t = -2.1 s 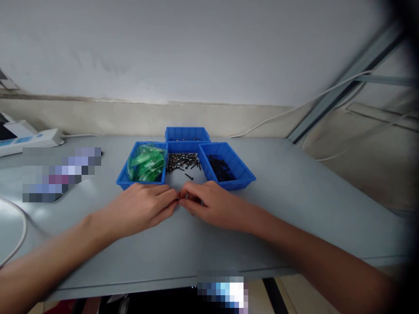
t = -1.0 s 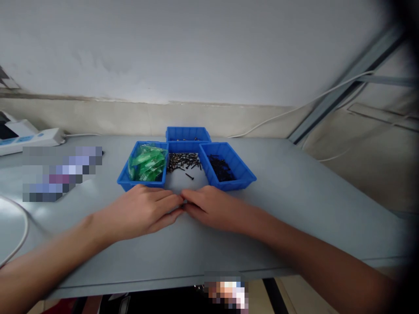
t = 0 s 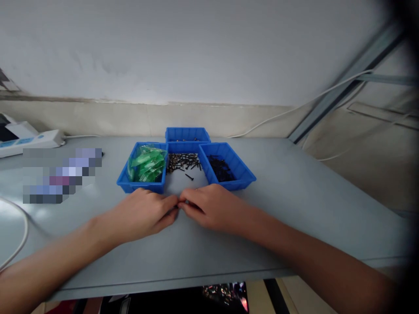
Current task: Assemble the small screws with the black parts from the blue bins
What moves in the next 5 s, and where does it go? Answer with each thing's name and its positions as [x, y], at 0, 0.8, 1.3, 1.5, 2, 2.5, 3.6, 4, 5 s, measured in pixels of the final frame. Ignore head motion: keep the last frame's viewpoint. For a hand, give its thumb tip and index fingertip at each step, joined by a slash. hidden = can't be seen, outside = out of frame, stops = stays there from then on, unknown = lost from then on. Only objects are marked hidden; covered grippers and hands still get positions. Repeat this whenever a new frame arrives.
left hand: [174, 210]/[170, 213] [176, 209]/[179, 206] [173, 205]/[170, 207] [174, 207]/[167, 212] [177, 208]/[170, 210] [176, 205]/[170, 207] [176, 206]/[169, 208] [175, 206]/[168, 207] [175, 204]/[167, 205]
right hand: [184, 207]/[187, 208] [185, 205]/[186, 209] [186, 207]/[190, 210] [185, 206]/[190, 209] [183, 202]/[181, 197] [183, 202]/[175, 194] [184, 204]/[174, 188] [183, 205]/[173, 187] [186, 201]/[179, 190]

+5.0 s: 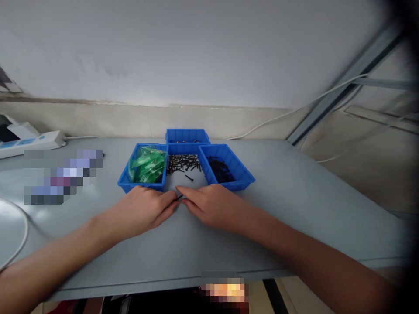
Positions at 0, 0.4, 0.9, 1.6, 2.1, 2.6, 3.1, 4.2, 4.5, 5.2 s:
left hand: [175, 204]/[168, 206] [176, 202]/[174, 199] [179, 207]/[182, 201] [171, 209]/[166, 211] [172, 209]/[168, 210] [172, 208]/[167, 210] [172, 205]/[164, 209] [178, 210]/[175, 210] [177, 210]/[172, 212] [174, 206]/[168, 210]
right hand: [186, 202]/[179, 191] [187, 201]/[189, 204] [188, 205]/[188, 216] [182, 206]/[183, 207] [188, 203]/[177, 197] [186, 200]/[181, 198] [184, 205]/[187, 207] stops

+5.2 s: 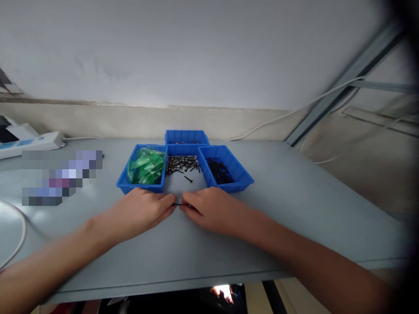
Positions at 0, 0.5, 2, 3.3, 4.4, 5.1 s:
left hand: [173, 207]/[167, 211] [174, 212]/[167, 214] [177, 210]/[181, 203] [174, 207]/[168, 210] [176, 215]/[182, 210] [173, 211]/[168, 214]

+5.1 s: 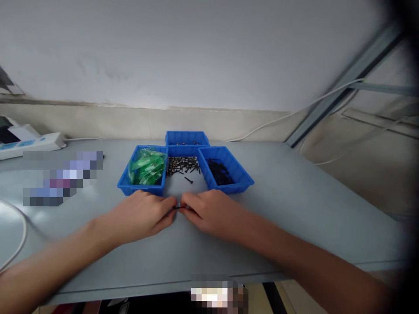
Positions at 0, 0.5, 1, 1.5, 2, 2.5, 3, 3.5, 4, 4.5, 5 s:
thin black stem part: [189, 180] [189, 180] [189, 180] [189, 180] [189, 180] [181, 180] [178, 197] [178, 199] [179, 198] [176, 198] [178, 195]
left hand: [174, 212]/[168, 215] [174, 211]/[167, 212] [172, 205]/[164, 210] [172, 207]/[164, 209] [172, 210]/[165, 210] [169, 210]/[162, 213] [171, 205]/[165, 205] [172, 204]/[166, 209] [174, 202]/[167, 208] [173, 203]/[164, 206] [178, 206]/[171, 213]
right hand: [184, 209]/[188, 209] [186, 205]/[189, 207] [187, 211]/[185, 211] [217, 173]/[201, 175] [227, 159]/[213, 157] [184, 192]/[179, 186] [188, 196]/[179, 202] [185, 198]/[181, 202] [187, 203]/[184, 205] [187, 202]/[186, 206] [184, 203]/[185, 206]

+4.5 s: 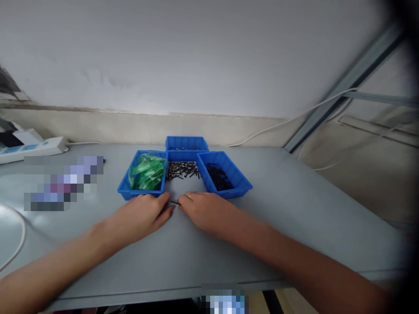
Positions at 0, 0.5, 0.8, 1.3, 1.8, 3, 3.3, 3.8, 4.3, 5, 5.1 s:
left hand: [171, 208]/[163, 211] [177, 211]/[170, 218] [175, 212]/[166, 219] stops
right hand: [186, 207]/[185, 211] [183, 209]/[183, 211] [184, 210]/[183, 213] [184, 208]/[185, 210] [184, 207]/[186, 210] [179, 210]/[184, 212] [180, 208]/[184, 211] [180, 207]/[185, 208] [180, 207]/[185, 206] [182, 207]/[181, 203] [182, 206]/[181, 201]

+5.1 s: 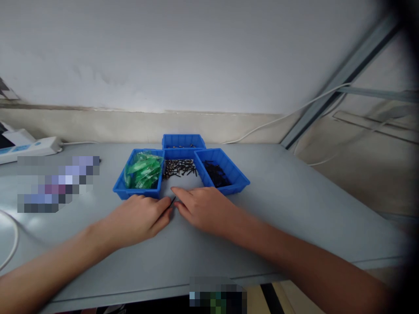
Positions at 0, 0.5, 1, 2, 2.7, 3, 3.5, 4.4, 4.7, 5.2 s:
left hand: [171, 211]/[163, 215] [169, 208]/[162, 212] [171, 209]/[169, 209] [171, 209]/[167, 211] [169, 210]/[162, 214] stops
right hand: [179, 203]/[178, 199] [182, 205]/[184, 207] stops

